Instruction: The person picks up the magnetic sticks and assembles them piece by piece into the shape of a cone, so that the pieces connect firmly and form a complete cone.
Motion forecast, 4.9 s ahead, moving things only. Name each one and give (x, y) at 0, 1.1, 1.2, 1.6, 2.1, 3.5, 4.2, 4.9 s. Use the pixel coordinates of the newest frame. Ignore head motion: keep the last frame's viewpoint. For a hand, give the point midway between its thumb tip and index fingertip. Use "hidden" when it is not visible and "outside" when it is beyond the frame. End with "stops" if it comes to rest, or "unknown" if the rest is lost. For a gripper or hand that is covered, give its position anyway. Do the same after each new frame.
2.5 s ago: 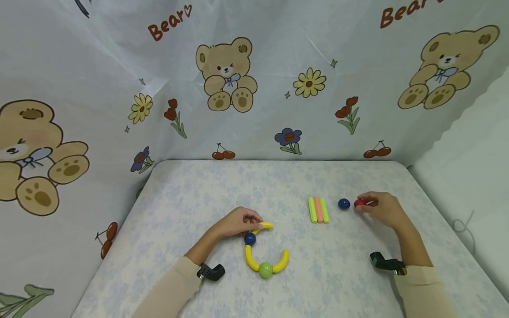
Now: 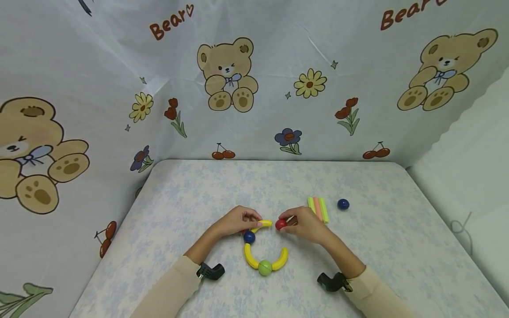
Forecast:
red magnetic ball: (281, 224) (277, 226) (277, 226) (277, 227) (277, 227) (275, 228) (272, 223) (269, 222)
right hand: (284, 226) (281, 227) (281, 228) (281, 228) (293, 233) (288, 257) (292, 245) (294, 238)

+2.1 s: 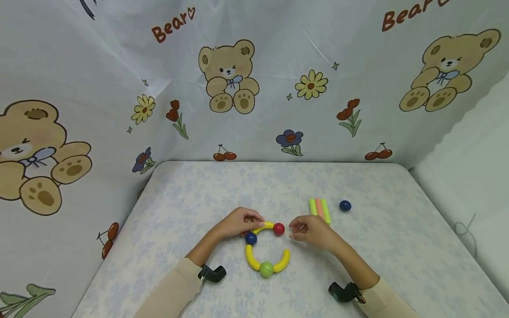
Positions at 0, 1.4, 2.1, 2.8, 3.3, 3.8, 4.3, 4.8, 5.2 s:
yellow curved magnetic stick ring with blue and green balls: (266, 251) (265, 251) (270, 247) (273, 246) (273, 244) stops
right hand: (294, 234) (289, 259) (294, 246) (295, 240) (293, 235) stops

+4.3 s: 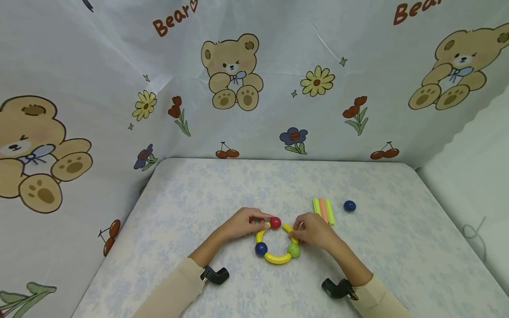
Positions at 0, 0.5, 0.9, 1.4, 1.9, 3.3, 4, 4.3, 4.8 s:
light green magnetic stick: (329, 211) (329, 211) (329, 211) (329, 211) (329, 211) (328, 212) (326, 210) (321, 209) (307, 209)
right hand: (295, 235) (294, 235) (293, 237) (295, 233) (327, 205) (333, 220) (331, 217) (326, 214) (312, 215)

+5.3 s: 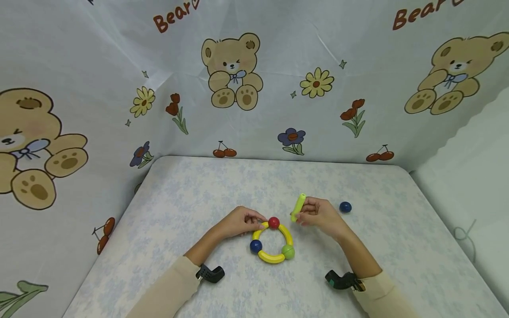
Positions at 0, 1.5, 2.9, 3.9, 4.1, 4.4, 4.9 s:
light green magnetic stick: (298, 208) (276, 210) stops
right hand: (299, 214) (278, 216) (314, 215) (320, 213) (319, 216) (319, 217) (315, 214)

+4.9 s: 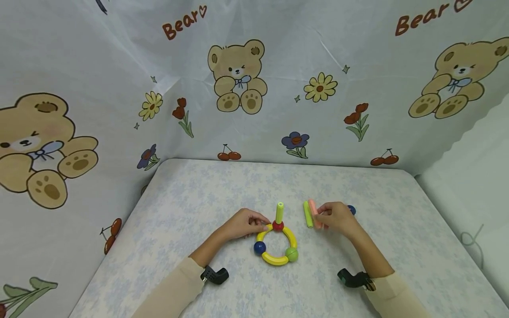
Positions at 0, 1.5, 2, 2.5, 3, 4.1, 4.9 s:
red magnetic ball: (278, 226) (278, 227) (278, 227) (278, 227) (278, 227) (273, 224) (264, 232)
light green magnetic stick: (280, 213) (279, 212) (279, 212) (280, 213) (279, 212) (273, 211) (264, 219)
pink magnetic stick: (315, 214) (298, 239) (297, 242) (296, 243) (296, 244) (298, 235) (296, 225)
left hand: (272, 228) (272, 228) (272, 228) (272, 228) (272, 227) (268, 230) (261, 240)
right hand: (319, 217) (301, 242) (299, 245) (297, 250) (298, 254) (299, 253) (302, 240)

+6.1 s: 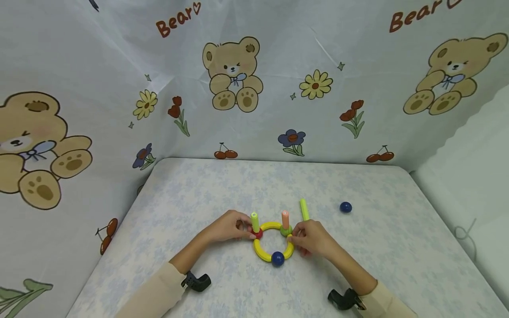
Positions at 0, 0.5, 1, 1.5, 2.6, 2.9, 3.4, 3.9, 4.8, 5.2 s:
yellow curved magnetic stick ring with blue and green balls: (274, 242) (277, 245) (277, 244) (277, 243) (276, 240) (275, 237) (272, 232) stops
red magnetic ball: (257, 234) (259, 245) (261, 249) (261, 249) (261, 248) (261, 246) (258, 242) stops
light green magnetic stick: (255, 223) (257, 234) (259, 238) (260, 239) (260, 238) (259, 235) (257, 231) stops
pink magnetic stick: (285, 220) (282, 218) (278, 216) (277, 216) (275, 214) (273, 211) (269, 207) stops
left hand: (258, 237) (258, 246) (257, 248) (259, 225) (271, 226) (269, 223) (266, 220) stops
right hand: (293, 241) (292, 234) (292, 229) (296, 222) (309, 216) (310, 218) (310, 220) (309, 220) (302, 220) (299, 223)

